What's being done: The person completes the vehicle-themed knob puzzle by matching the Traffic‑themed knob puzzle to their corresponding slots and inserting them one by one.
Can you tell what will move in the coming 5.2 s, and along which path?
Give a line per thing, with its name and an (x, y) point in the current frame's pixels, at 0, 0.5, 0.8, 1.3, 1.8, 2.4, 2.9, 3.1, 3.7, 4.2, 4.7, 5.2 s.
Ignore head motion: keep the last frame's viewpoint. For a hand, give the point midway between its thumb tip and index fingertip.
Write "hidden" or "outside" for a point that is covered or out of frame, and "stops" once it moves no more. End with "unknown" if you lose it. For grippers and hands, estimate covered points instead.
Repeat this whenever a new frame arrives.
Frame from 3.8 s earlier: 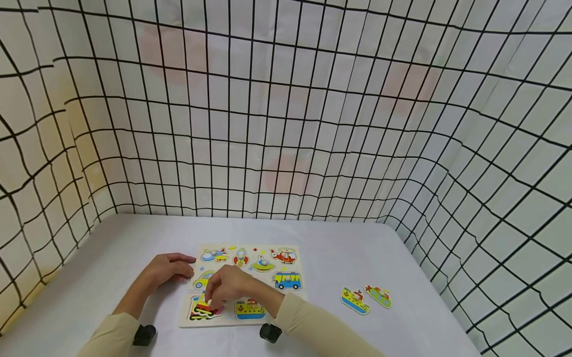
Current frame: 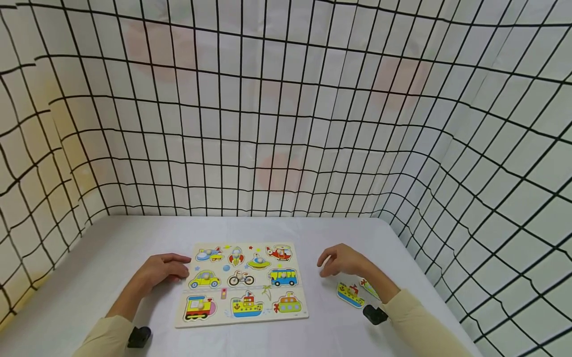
yellow and blue ship puzzle piece: (350, 295) (350, 295) (352, 296) (351, 296) (348, 294) (317, 284) (280, 291) (265, 297) (247, 306) stops
right hand: (323, 269) (349, 281) (355, 289) (356, 291) (352, 288) (320, 277) (283, 286) (270, 292) (253, 301) (252, 303) (251, 303) (277, 281)

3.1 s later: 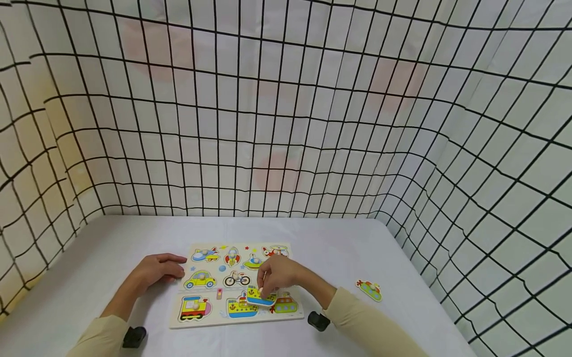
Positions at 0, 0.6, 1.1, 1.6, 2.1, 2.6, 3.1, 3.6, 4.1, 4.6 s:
yellow and blue ship puzzle piece: (261, 297) (242, 306) stops
right hand: (266, 292) (249, 301) (248, 304) (247, 303) (273, 281) (318, 269) (358, 272) (372, 281) stops

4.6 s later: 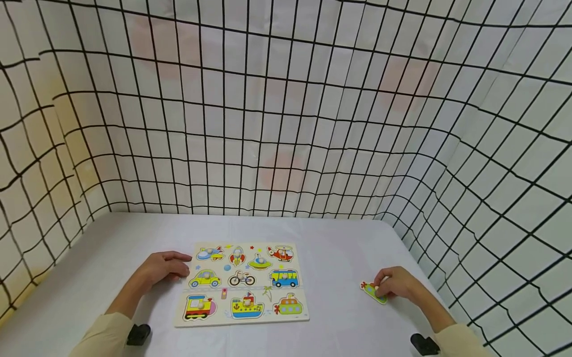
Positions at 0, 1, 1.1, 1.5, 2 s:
green and orange submarine puzzle piece: (374, 292) (313, 295) (308, 297) (292, 305) hidden
right hand: (379, 289) (317, 291) (311, 293) (297, 299) unknown

